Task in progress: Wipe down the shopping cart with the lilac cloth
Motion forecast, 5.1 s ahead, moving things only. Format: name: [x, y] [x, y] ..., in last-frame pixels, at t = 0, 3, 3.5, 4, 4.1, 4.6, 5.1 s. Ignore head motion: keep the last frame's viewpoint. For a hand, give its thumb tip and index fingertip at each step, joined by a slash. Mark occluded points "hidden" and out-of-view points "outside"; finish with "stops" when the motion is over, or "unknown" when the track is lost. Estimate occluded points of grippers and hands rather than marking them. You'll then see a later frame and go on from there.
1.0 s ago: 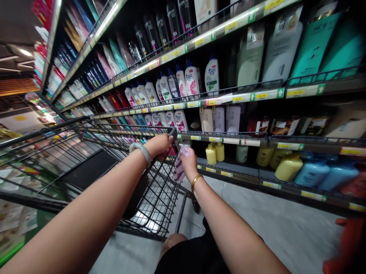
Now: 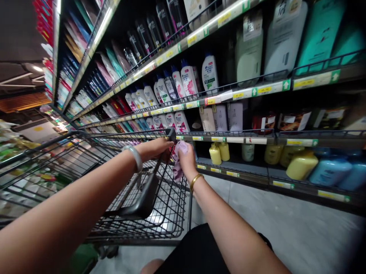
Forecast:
lilac cloth: [179, 158] [181, 168] [178, 168] [169, 145] [175, 158] [180, 165] [178, 170]
black wire shopping cart: [106, 184] [112, 182] [115, 179] [119, 175] [118, 174] [128, 164] [125, 176]
right hand: [179, 150]/[181, 143] [176, 158]/[177, 151] [175, 156]/[177, 150] [167, 149]/[171, 140] [172, 151]/[174, 144] [175, 155]/[176, 148] [175, 160]/[175, 152]

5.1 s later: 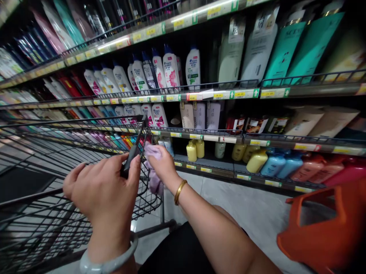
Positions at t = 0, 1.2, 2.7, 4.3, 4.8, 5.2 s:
lilac cloth: [153, 167] [160, 176] hidden [172, 169] [175, 172] [176, 172]
black wire shopping cart: [71, 179] outside outside outside outside [10, 227]
left hand: [134, 162]/[126, 159] [141, 164]/[134, 164] [142, 162]/[141, 157] [129, 171]/[131, 175] [132, 163]/[133, 167] [138, 158]/[134, 161]
right hand: [150, 157]/[150, 148] [154, 158]/[157, 153] unknown

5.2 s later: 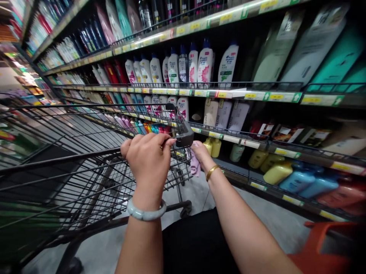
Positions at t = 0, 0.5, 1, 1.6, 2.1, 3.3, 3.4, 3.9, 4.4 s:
lilac cloth: [195, 162] [195, 162] [194, 161] [196, 149] [191, 154] [184, 137] [191, 140] [190, 142] [180, 146]
black wire shopping cart: [91, 166] [101, 162] [98, 166] [104, 158] [105, 155] [116, 149] [116, 152] [103, 162] [105, 162]
left hand: [174, 138]/[168, 141] [175, 137]/[170, 140] [175, 136]/[171, 139] [158, 133]/[158, 120] [150, 129]/[151, 132] [156, 134]/[158, 134] stops

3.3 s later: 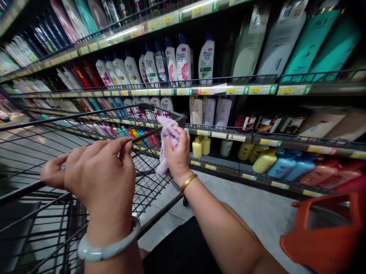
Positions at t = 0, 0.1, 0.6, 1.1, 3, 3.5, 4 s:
lilac cloth: [167, 142] [177, 143] [175, 146] [165, 152] [174, 158] [174, 160] [171, 163]
black wire shopping cart: [74, 171] [76, 174] [59, 190] [62, 189] hidden [69, 178] hidden
right hand: [169, 137]/[172, 128] [179, 136]/[185, 128] [176, 140]/[184, 131] [165, 147]/[170, 137] [178, 148]/[183, 143] [179, 148]/[181, 145] [175, 153]/[179, 149]

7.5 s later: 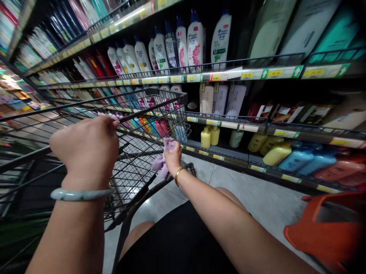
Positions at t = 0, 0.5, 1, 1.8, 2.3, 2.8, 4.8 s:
lilac cloth: [164, 158] [164, 154] [160, 154] [144, 136] [134, 136] [130, 137] hidden
black wire shopping cart: [89, 156] [87, 156] [88, 154] [86, 158] [78, 163] [78, 161] [71, 162]
left hand: [117, 122]/[113, 127] [122, 116]/[119, 127] [122, 116]/[117, 123] [130, 117]/[127, 122] [104, 125]/[96, 139] [112, 125]/[107, 135] [120, 120]/[121, 115]
right hand: [167, 149]/[170, 142] [166, 146]/[172, 141] [161, 141]/[166, 138] [144, 137]/[148, 129] [139, 133]/[140, 122] [137, 135]/[136, 124] unknown

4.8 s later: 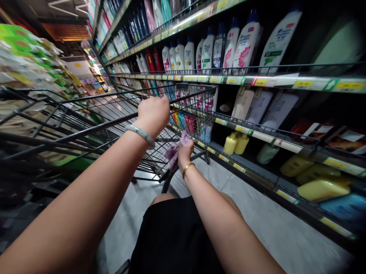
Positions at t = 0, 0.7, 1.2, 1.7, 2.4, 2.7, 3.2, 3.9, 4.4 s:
lilac cloth: hidden [169, 149] [168, 146] [130, 122] [162, 139] [131, 156] [117, 167] [157, 160] [118, 109]
black wire shopping cart: [129, 131] [130, 126] [129, 126] [138, 128] [130, 132] [126, 130] [107, 131] [104, 132] [96, 133]
left hand: [163, 108]/[164, 105] [135, 118]/[134, 121] [137, 114]/[130, 121] [119, 127]/[113, 137] [112, 125]/[105, 134] [101, 127]/[91, 137] [99, 122]/[95, 131] [90, 120]/[90, 131] [78, 125]/[78, 139]

